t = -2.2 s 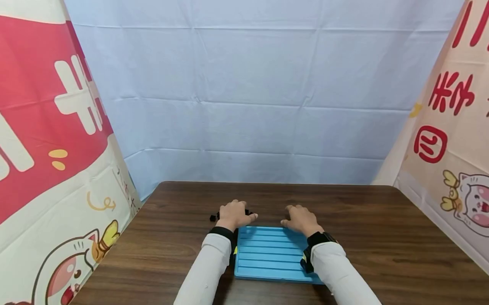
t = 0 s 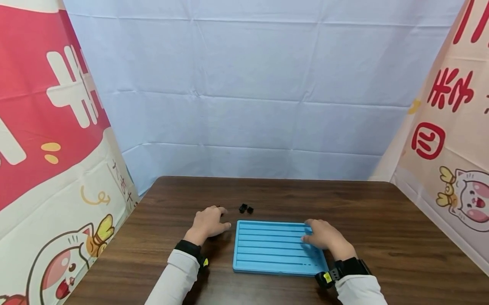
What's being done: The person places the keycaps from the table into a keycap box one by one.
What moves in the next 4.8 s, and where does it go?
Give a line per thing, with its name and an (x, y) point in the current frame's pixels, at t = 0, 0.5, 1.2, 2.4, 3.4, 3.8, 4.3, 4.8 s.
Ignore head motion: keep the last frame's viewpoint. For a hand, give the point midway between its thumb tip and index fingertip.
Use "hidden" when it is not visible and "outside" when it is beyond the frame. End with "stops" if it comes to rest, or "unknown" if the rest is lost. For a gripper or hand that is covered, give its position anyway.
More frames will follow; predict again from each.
left hand: (234, 218) (224, 221) (215, 227) (217, 227) (221, 229) (220, 229) (218, 228) (220, 224)
right hand: (309, 231) (316, 236) (322, 244) (323, 253) (327, 260) stops

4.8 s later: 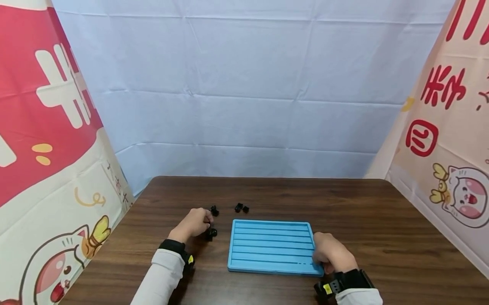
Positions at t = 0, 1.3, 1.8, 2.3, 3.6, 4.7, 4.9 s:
black keycap: (209, 225) (211, 222) (212, 222) (215, 222) (221, 220) stops
left hand: (216, 224) (217, 223) (217, 223) (223, 222) (230, 222) stops

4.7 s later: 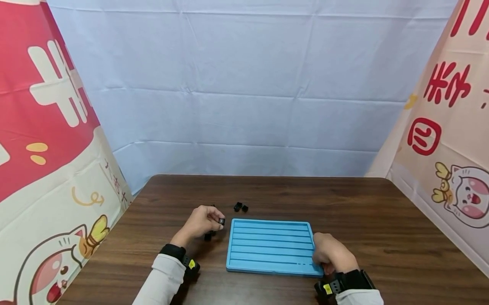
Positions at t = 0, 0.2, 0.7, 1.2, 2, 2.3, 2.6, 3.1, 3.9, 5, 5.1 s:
black keycap: (222, 221) (222, 222) (228, 225) (234, 230) (237, 234) stops
left hand: (228, 224) (229, 224) (233, 227) (240, 232) (243, 236) (244, 237) (244, 237) (243, 237) (242, 237) (245, 228) (246, 225)

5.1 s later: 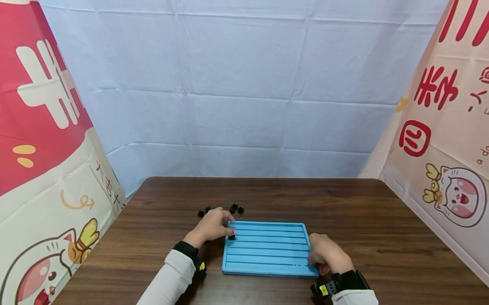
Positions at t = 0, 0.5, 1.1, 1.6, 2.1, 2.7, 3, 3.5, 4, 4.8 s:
left hand: (241, 227) (242, 222) (242, 213) (244, 210) (243, 207) (244, 203) (245, 203) (243, 210) (242, 210) (236, 201)

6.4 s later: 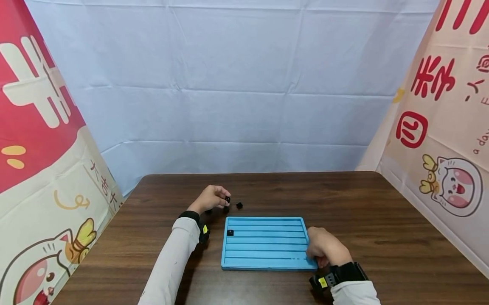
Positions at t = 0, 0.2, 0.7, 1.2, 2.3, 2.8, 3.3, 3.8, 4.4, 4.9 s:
black keycap: (228, 199) (228, 199) (228, 201) (229, 202) (229, 204) (231, 208) (234, 215) (236, 221) (239, 228) (239, 230)
left hand: (234, 201) (235, 202) (234, 202) (235, 203) (236, 205) (238, 210) (240, 217) (242, 223) (245, 230) (245, 232)

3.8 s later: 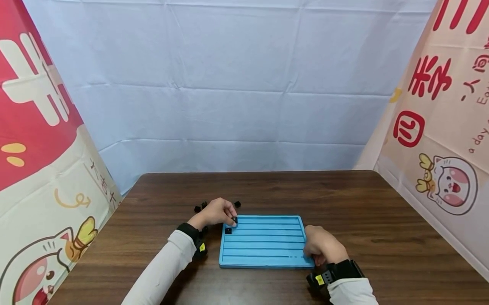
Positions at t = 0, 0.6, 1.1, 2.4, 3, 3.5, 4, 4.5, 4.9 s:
black keycap: (235, 219) (237, 226) (238, 228) (236, 231) stops
left hand: (241, 222) (243, 228) (243, 230) (241, 232) (241, 232) (242, 232) (246, 225) (249, 217) (248, 217)

